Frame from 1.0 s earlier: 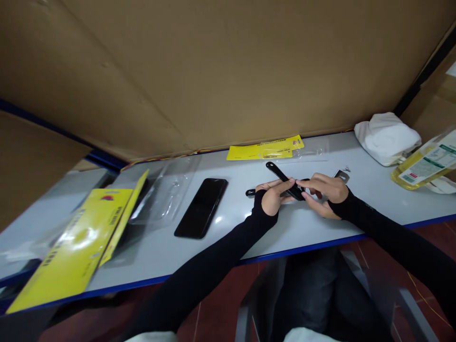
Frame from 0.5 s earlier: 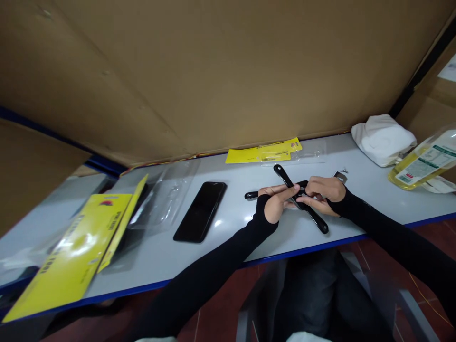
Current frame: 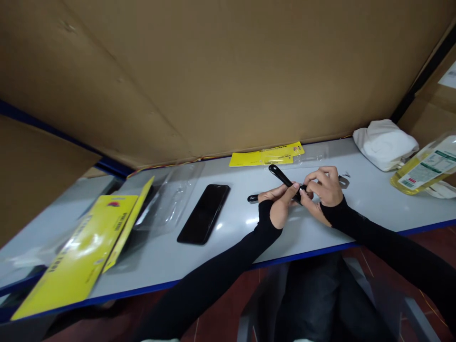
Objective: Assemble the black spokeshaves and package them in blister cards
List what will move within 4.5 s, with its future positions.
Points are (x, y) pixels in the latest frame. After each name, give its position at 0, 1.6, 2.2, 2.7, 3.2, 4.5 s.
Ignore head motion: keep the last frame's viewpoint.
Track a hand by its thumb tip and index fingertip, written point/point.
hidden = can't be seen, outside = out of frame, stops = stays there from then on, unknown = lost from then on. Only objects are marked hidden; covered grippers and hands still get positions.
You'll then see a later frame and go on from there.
black spokeshave: (297, 191) (293, 183) (304, 190) (305, 188) (309, 189) (314, 184)
clear plastic blister shell: (304, 156) (300, 190) (297, 209) (300, 200) (309, 192) (310, 189)
left hand: (300, 183)/(297, 184) (308, 183)/(301, 171) (314, 194)/(309, 190) (312, 196)/(301, 182) (320, 193)/(303, 179) (320, 191)/(307, 176)
right hand: (303, 189)/(310, 200) (316, 168)/(300, 170) (318, 179)/(306, 185) (317, 184)/(304, 184) (310, 182)/(302, 171) (311, 175)/(309, 167)

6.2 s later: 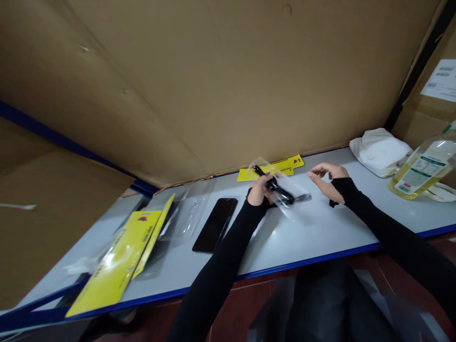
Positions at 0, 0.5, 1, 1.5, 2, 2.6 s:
black spokeshave: (273, 184) (270, 192) (275, 188) (258, 178) stops
clear plastic blister shell: (276, 188) (272, 197) (273, 188) (256, 177) (259, 180) (260, 179)
yellow backing card: (279, 165) (278, 164) (335, 141) (342, 142) (341, 144) (344, 141)
left hand: (273, 173)/(270, 171) (282, 187)/(273, 180) (279, 179)/(268, 178) (259, 174)/(252, 175) stops
right hand: (306, 173)/(310, 176) (290, 158)/(298, 159) (359, 117)/(368, 122) (361, 126)/(371, 127) (361, 128)/(371, 130) (364, 127)/(377, 129)

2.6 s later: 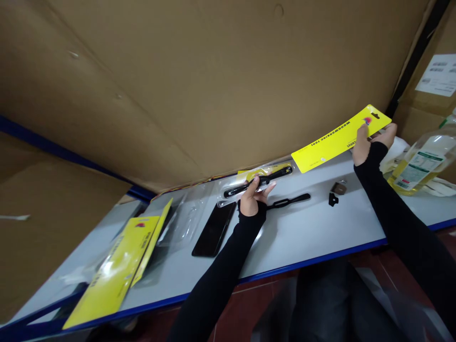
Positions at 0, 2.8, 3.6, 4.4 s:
yellow backing card: (341, 139) (281, 201) (273, 194) (277, 198)
left hand: (260, 175)/(253, 177) (273, 173)/(276, 180) unknown
right hand: (361, 124)/(373, 126) (284, 221)/(289, 213) (284, 209)/(284, 198) (281, 216)/(285, 212)

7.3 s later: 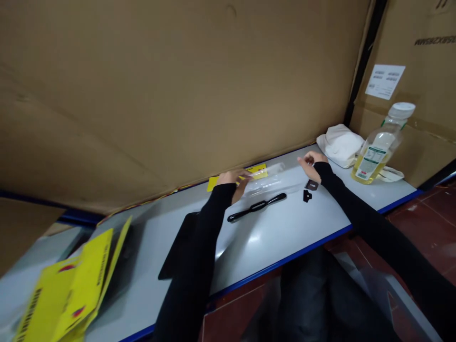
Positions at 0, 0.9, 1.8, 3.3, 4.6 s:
black spokeshave: (258, 206) (256, 202) (264, 200) (270, 200) (268, 198)
small steel blade: (312, 185) (314, 179) (304, 175) (271, 194) (273, 196)
small black blade cap: (307, 196) (307, 196) (307, 196) hidden (296, 189)
right hand: (297, 159)/(304, 164) (313, 187)/(306, 181) (303, 171)/(300, 173) (280, 200)/(274, 202) (294, 191)/(295, 191)

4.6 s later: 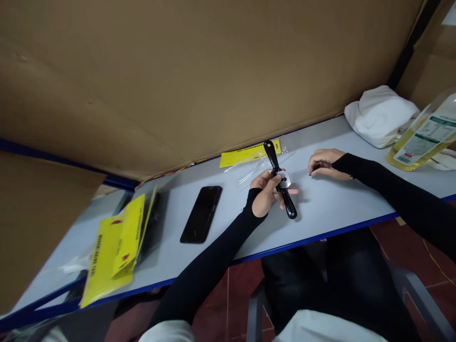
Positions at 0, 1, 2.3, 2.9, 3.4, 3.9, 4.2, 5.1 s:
black spokeshave: (280, 180) (286, 184) (277, 178) (275, 182) (277, 184) (280, 184) (282, 185) (284, 189)
small black blade cap: (313, 172) (289, 182) (280, 179) (279, 181) (279, 182) (284, 181) (286, 183) (288, 190)
small silver screw: (337, 156) (337, 156) (337, 156) (337, 156) (325, 158) (309, 160) (298, 162) (284, 186)
left hand: (285, 175)/(282, 173) (288, 174)/(286, 178) (280, 170)/(280, 174) (281, 173)/(278, 176) (282, 172)/(276, 177) (288, 176)/(279, 179) (289, 178)/(280, 181) (291, 181)/(283, 183)
right hand: (311, 174)/(312, 173) (287, 182)/(286, 167) (278, 180)/(282, 177) (278, 181)/(281, 179) (321, 149)/(320, 144) unknown

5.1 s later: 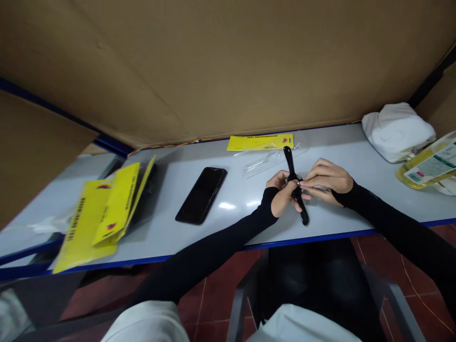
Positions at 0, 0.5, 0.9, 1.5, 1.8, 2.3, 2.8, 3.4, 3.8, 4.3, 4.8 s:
black spokeshave: (296, 185) (301, 191) (301, 193) (295, 187) (297, 190) (297, 190) (300, 193) (298, 193) (295, 189) stops
small black blade cap: (297, 187) (302, 193) (301, 196) (295, 189) (297, 192) (296, 192) (300, 197) (297, 195) (294, 192) stops
small silver screw: (299, 182) (304, 188) (302, 188) (297, 186) (299, 188) (301, 189) (304, 190) (300, 192) (298, 188) stops
left hand: (306, 179)/(294, 179) (312, 184)/(298, 185) (311, 186)/(297, 184) (300, 181)/(291, 179) (304, 182)/(292, 180) (304, 184)/(292, 181) (308, 189)/(296, 186) (304, 186)/(293, 182) (300, 183)/(289, 180) (299, 181)/(290, 180) (297, 180)/(302, 180)
right hand: (302, 189)/(300, 190) (300, 193)/(304, 187) (299, 193)/(305, 187) (295, 195)/(306, 195) (301, 194)/(294, 181) (301, 191)/(307, 193) (299, 199)/(305, 190) (294, 202)/(304, 192) (299, 190)/(299, 191) (296, 192)/(299, 194) (295, 195)/(298, 193)

